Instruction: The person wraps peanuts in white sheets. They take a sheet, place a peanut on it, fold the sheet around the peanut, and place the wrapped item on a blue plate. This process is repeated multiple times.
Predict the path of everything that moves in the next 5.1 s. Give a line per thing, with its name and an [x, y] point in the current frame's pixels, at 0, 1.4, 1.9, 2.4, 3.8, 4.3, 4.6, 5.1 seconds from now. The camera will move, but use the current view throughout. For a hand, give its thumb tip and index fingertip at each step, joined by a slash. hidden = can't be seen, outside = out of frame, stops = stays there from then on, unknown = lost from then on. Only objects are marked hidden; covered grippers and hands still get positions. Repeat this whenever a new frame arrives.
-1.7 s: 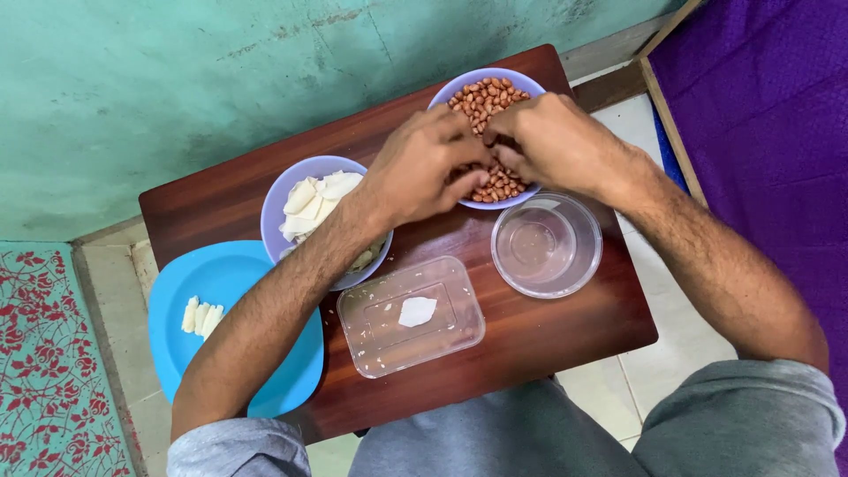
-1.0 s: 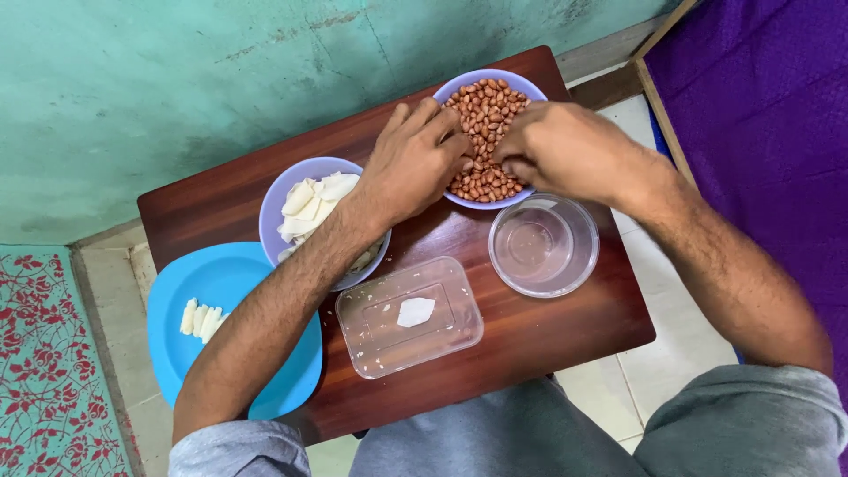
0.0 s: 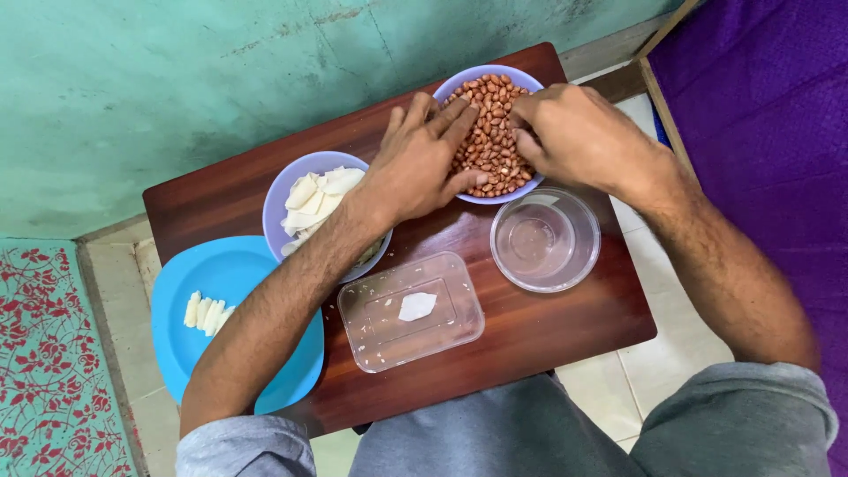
thin white sheet: [417, 306] [403, 320] [408, 322] [405, 320] [407, 329] stops
reddish-brown peanut: hidden [461, 153] [406, 322] hidden hidden hidden hidden hidden
left hand: [485, 177]/[469, 109] [384, 327]/[388, 314] [399, 332]/[399, 326] [398, 327]/[399, 319] [399, 343]/[396, 343] stops
right hand: [532, 136]/[536, 134] [472, 151]/[465, 146] [422, 325]/[422, 317] [414, 322]/[422, 319] [418, 338]/[419, 337] [418, 344]/[422, 337] [419, 339]/[423, 336] [419, 337]/[424, 336]

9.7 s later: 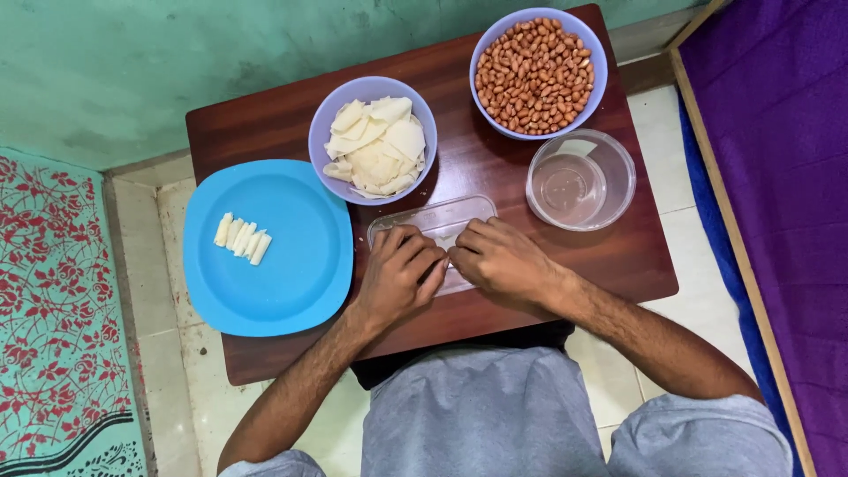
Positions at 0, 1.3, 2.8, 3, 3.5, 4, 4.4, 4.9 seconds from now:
right hand: [451, 257]/[464, 259] [454, 255]/[462, 253] [454, 247]/[459, 248] [454, 244]/[458, 247] [457, 240]/[459, 242] [454, 240]/[458, 242] [453, 238]/[454, 237] [455, 244]/[451, 247]

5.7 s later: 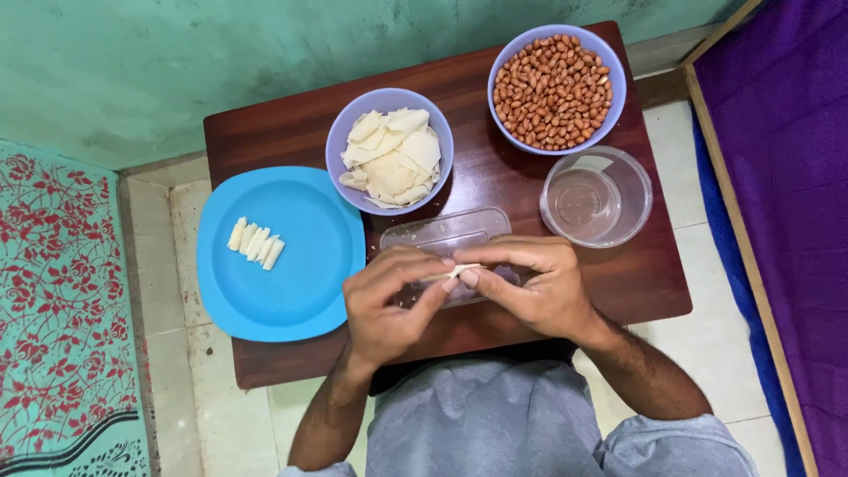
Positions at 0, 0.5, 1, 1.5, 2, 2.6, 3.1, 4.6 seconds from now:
thin white sheet: [454, 272] [441, 279] [448, 284] [459, 289] [445, 287] [430, 286] [424, 299] [440, 284]
left hand: [452, 275]/[451, 269] [449, 287]/[445, 277] [450, 290]/[447, 282] [455, 295]/[451, 289] [456, 291]/[448, 276] [443, 289]/[416, 293] [432, 299]/[409, 307] [454, 309]/[424, 322]
right hand: [467, 273]/[458, 262] [480, 277]/[473, 281] [480, 282]/[480, 282] [475, 292]/[473, 284] [475, 286]/[474, 288] [457, 295]/[455, 291] [446, 299]/[446, 296] [448, 279]/[443, 236]

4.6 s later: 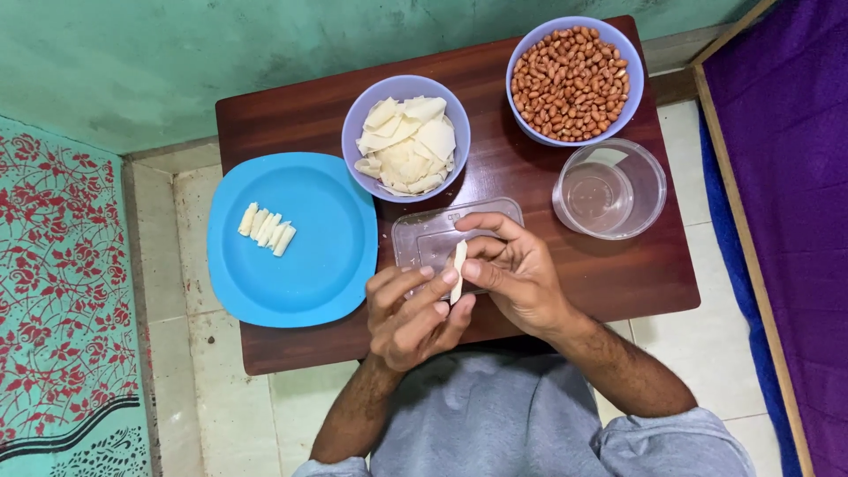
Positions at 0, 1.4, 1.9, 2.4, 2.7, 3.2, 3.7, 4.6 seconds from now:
thin white sheet: [458, 270] [450, 262] [439, 267] [393, 273] [343, 291] [288, 280] [276, 279] [275, 274]
left hand: [473, 295]/[444, 306] [436, 267]/[433, 267] [423, 275]/[419, 272] [376, 284]/[378, 284] [333, 297]/[334, 298] [281, 291]/[280, 286] [263, 284]/[259, 277] [265, 274]/[259, 269]
right hand: [466, 266]/[461, 224] [447, 281]/[442, 256] [433, 277]/[430, 268] [397, 282]/[390, 273] [355, 288]/[347, 286] [296, 271]/[295, 273] [284, 269]/[289, 270] [278, 260]/[289, 262]

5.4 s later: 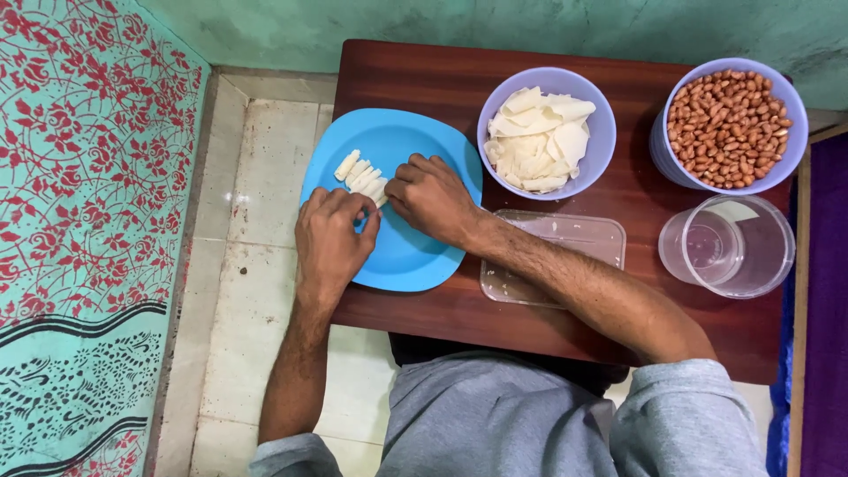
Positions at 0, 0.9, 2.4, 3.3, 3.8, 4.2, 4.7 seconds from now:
thin white sheet: [379, 203] [392, 201] hidden [438, 184] stops
thin white sheet: hidden hidden [581, 137] [595, 132] [591, 119] [592, 142] [603, 185]
left hand: [369, 214]/[367, 215] [400, 204]/[393, 206] [554, 165]/[562, 122] [581, 119]/[586, 109] [573, 119]/[575, 108] [567, 151]/[573, 143] [582, 187]/[575, 153]
right hand: [393, 192]/[399, 195] [416, 190]/[428, 195] [604, 132]/[589, 123] [600, 144]/[588, 127] [604, 126]/[591, 114] [624, 143]/[601, 128] [619, 191]/[620, 168]

